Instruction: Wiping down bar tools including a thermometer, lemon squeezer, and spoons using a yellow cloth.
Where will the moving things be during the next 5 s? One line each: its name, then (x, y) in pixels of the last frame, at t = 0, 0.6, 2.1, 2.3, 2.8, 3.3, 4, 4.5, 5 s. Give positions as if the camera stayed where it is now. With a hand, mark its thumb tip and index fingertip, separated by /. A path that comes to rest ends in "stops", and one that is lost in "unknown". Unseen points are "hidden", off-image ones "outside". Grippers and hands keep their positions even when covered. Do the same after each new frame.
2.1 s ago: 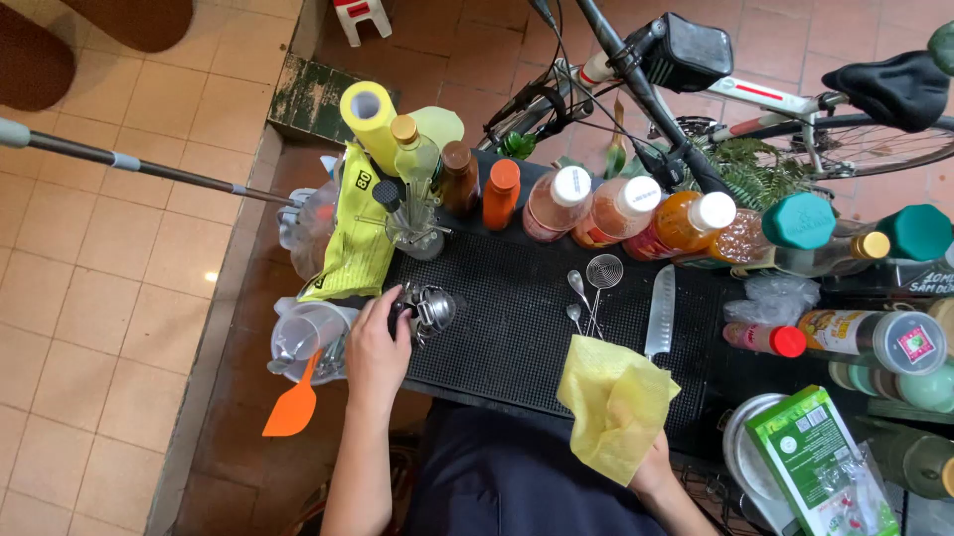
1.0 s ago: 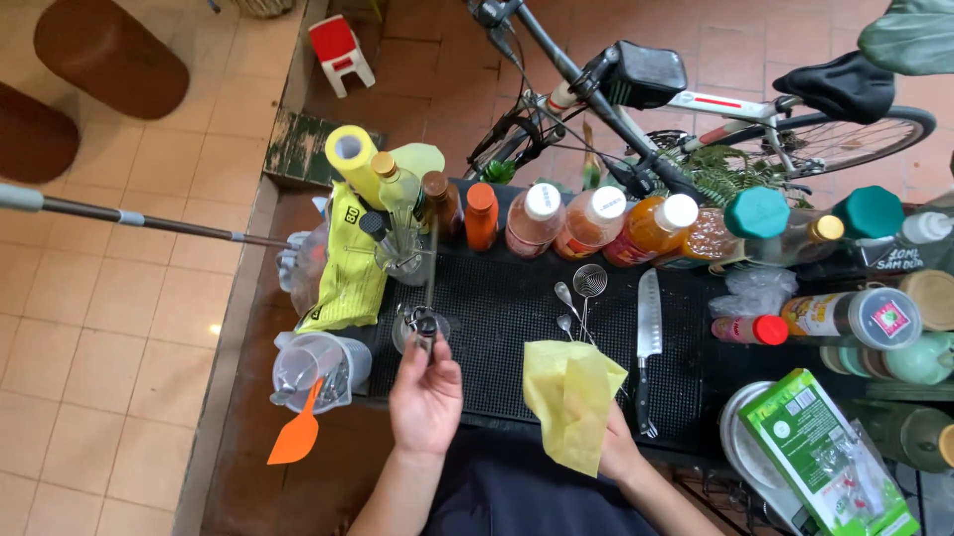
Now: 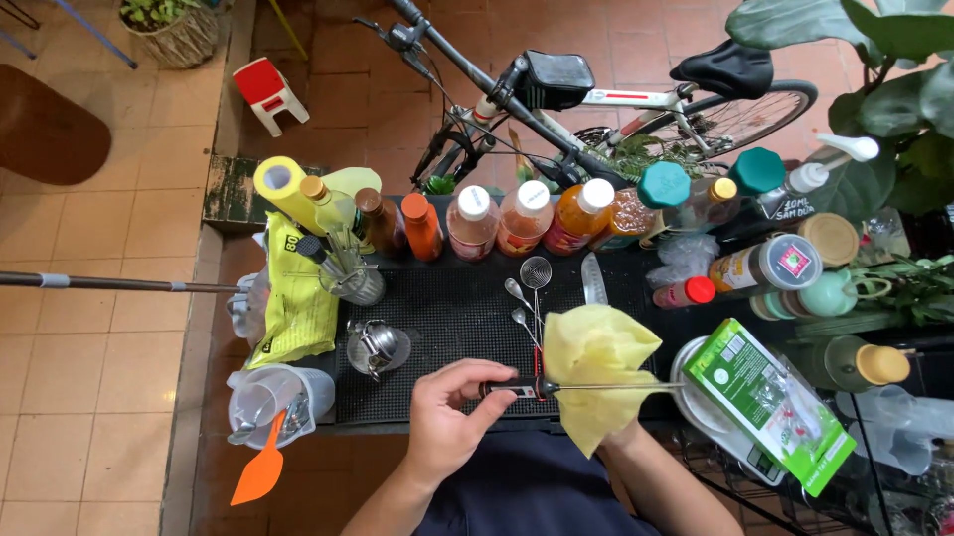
yellow cloth: (599, 371) (595, 374) (604, 350) (623, 345) (565, 357) (594, 335) (608, 328) (606, 331) (570, 325)
black digital probe thermometer: (546, 389) (535, 373) (543, 361) (541, 361) (528, 360) (525, 356) (537, 352) (531, 382) (514, 349)
left hand: (510, 392)/(507, 369) (494, 401)/(495, 366) (514, 396)/(505, 358) (509, 386)/(507, 354) (489, 388)/(505, 355) (493, 382)/(498, 349) (486, 376)/(482, 358) (486, 384)/(485, 372) (501, 395)/(483, 365)
right hand: (592, 373)/(579, 339) (613, 357)/(586, 331) (600, 342)/(588, 318) (637, 325)/(625, 302) (556, 348)/(550, 332) (579, 322)/(576, 303) (610, 318)/(611, 302) (609, 303)/(604, 284) (583, 308)/(567, 289)

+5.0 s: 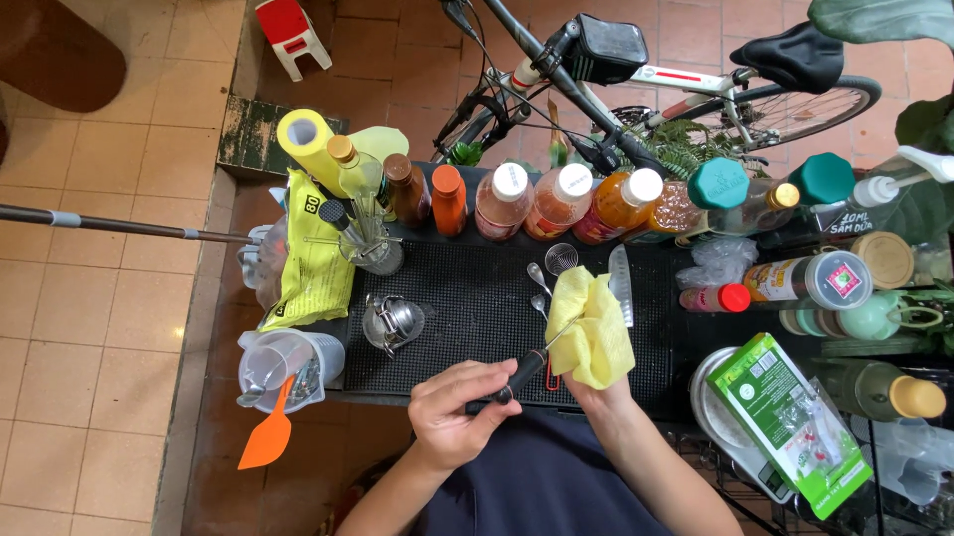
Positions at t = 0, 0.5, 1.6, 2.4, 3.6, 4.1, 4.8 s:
yellow cloth: (589, 328) (623, 329) (597, 367) (636, 348) (554, 356) (533, 355) (502, 392)
black digital probe thermometer: (537, 359) (548, 353) (565, 365) (546, 362) (554, 370) (509, 342) (474, 377)
left hand: (519, 406)/(503, 373) (517, 404)/(492, 375) (538, 408)/(509, 378) (518, 378)/(496, 361) (504, 380)/(503, 375) (531, 392)/(522, 378) (452, 369)/(449, 360)
right hand: (606, 311)/(589, 289) (634, 313)/(626, 284) (585, 348)/(587, 331) (641, 338)/(630, 312) (545, 371)/(538, 346) (532, 372)/(523, 368) (502, 401)/(489, 381)

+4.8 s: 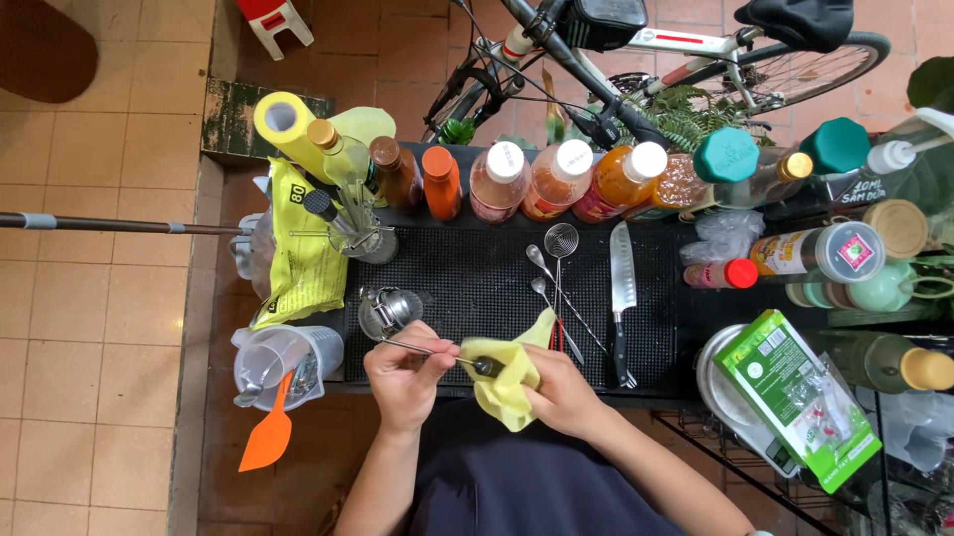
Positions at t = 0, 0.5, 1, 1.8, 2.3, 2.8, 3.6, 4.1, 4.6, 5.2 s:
yellow cloth: (507, 377) (514, 381) (511, 363) (505, 380) (492, 394) (510, 389) (594, 384) (620, 363) (614, 370) (543, 375)
black digital probe thermometer: (477, 363) (491, 381) (472, 362) (469, 387) (466, 404) (490, 377) (564, 351) (604, 361) (565, 359) (514, 356)
left hand: (455, 358)/(450, 348) (464, 363)/(475, 351) (462, 362)/(439, 357) (476, 349)/(486, 347) (400, 358)/(420, 356) (459, 349)/(467, 336) (607, 349)/(620, 337) (580, 310)/(584, 308) (608, 329)/(614, 328) (492, 327)/(498, 326)
right hand: (507, 386)/(494, 365) (507, 375)/(489, 383) (492, 375)/(488, 342) (495, 374)/(484, 363) (498, 412)/(481, 396) (524, 408)/(506, 400) (593, 385)/(575, 364) (622, 380)/(602, 368) (613, 369)/(595, 355) (547, 374)/(530, 366)

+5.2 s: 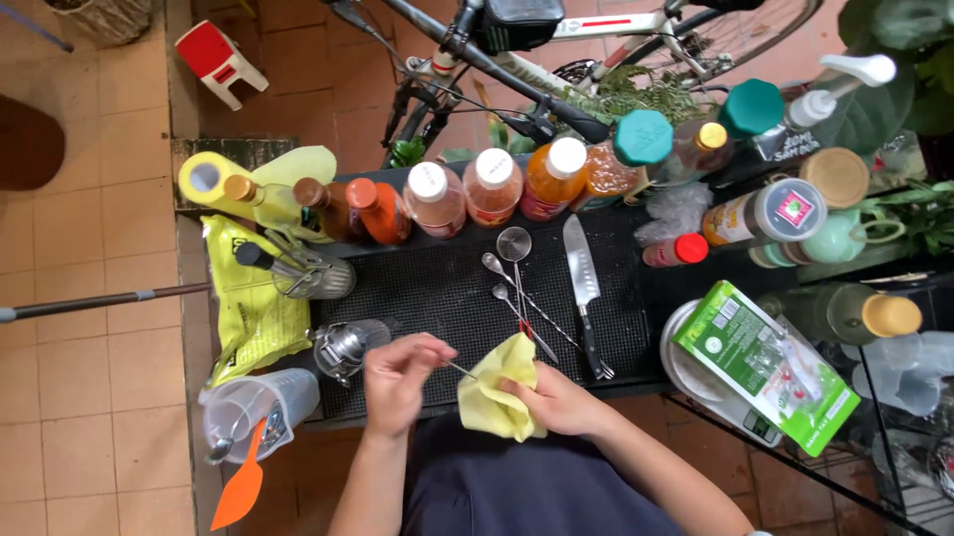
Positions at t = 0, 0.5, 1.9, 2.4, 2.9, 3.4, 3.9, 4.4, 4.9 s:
yellow cloth: (501, 389) (555, 346) (587, 327) (579, 333) (574, 334) (516, 409) (509, 401) (508, 384) (505, 398)
black digital probe thermometer: (468, 374) (431, 308) (521, 305) stops
metal lemon squeezer: (343, 348) (343, 348) (343, 348) (347, 359) (287, 400) (428, 411) (484, 350) (474, 356) (481, 347)
left hand: (433, 351)/(443, 348) (389, 343)/(396, 336) (395, 403)/(391, 390) (346, 380)/(315, 348) (297, 420)/(231, 414) (394, 455)/(355, 392) (478, 391)/(470, 369) (481, 391)/(474, 385) (480, 395)/(466, 370)
right hand: (503, 388)/(488, 381) (557, 344)/(543, 328) (595, 324)/(590, 303) (591, 322)/(579, 307) (585, 326)/(573, 310) (519, 443)/(510, 432) (499, 408)/(492, 398) (502, 400)/(497, 390) (494, 418)/(491, 387)

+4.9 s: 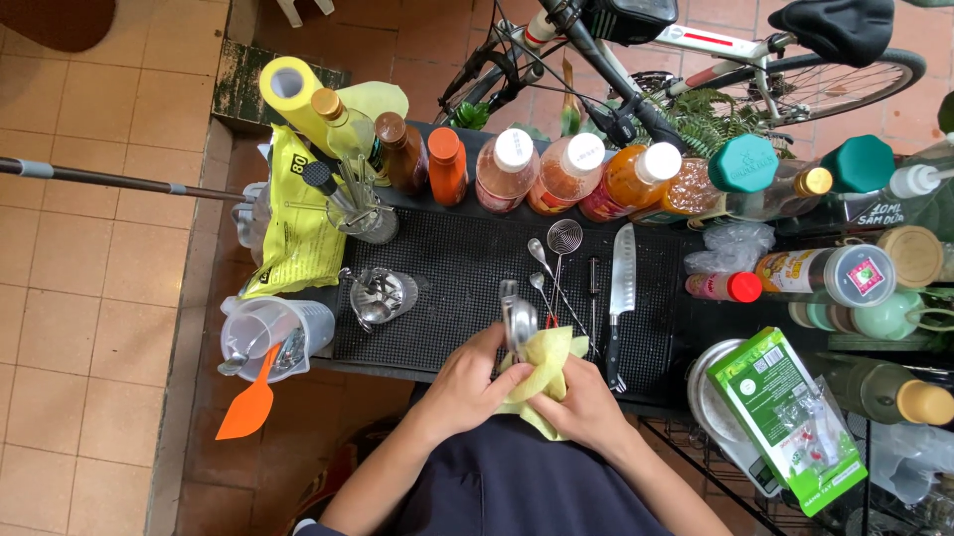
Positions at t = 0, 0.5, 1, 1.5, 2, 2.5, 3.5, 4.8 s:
yellow cloth: (543, 377) (582, 347) (574, 366) (551, 389) (530, 332) (530, 366) (556, 391) (594, 374)
metal lemon squeezer: (519, 322) (526, 318) (529, 344) (486, 357) (529, 392) (527, 389) (450, 360) (527, 320)
left hand: (526, 367)/(513, 339) (508, 364)/(485, 355) (537, 370)/(547, 334) (463, 325)/(474, 312) (517, 394)/(536, 366) (510, 388)/(531, 357) (411, 411)/(424, 370) (414, 437)/(464, 340)
right hand: (528, 393)/(530, 362) (578, 370)/(571, 359) (566, 387)/(555, 363) (555, 391)/(546, 393) (513, 392)/(508, 382) (524, 387)/(518, 382) (545, 402)/(532, 392) (582, 370)/(568, 351)

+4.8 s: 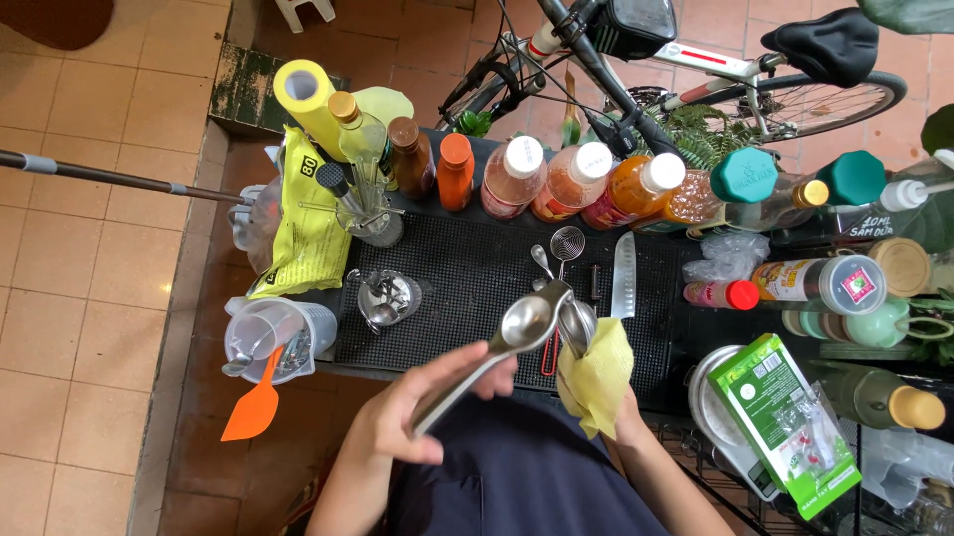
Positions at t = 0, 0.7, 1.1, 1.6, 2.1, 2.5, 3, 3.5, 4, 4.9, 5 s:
yellow cloth: (596, 377) (587, 371) (585, 337) (565, 321) (538, 368) (541, 379) (512, 375) (569, 376) (607, 340) (549, 339) (561, 351)
metal lemon squeezer: (534, 322) (495, 340) (490, 348) (532, 373) (501, 346) (517, 342) (447, 329) (451, 352) (490, 379) (497, 308) (505, 320)
left hand: (429, 435)/(477, 339) (501, 357)/(507, 349) (500, 359)/(517, 345) (519, 390)/(533, 357) (510, 363)/(503, 335) (525, 371)/(505, 319) (418, 359)/(452, 312) (386, 337)/(429, 322) (436, 384)/(490, 387) (494, 342)/(503, 296) (507, 361)/(511, 302)
right hand: (585, 372)/(570, 353) (584, 380)/(567, 356) (536, 352)/(539, 321) (565, 359)/(558, 330) (530, 395)/(512, 369) (537, 372)/(523, 351) (512, 406)/(496, 389) (597, 354)/(556, 346) (631, 316)/(590, 304) (522, 368)/(524, 334) (525, 369)/(524, 347)

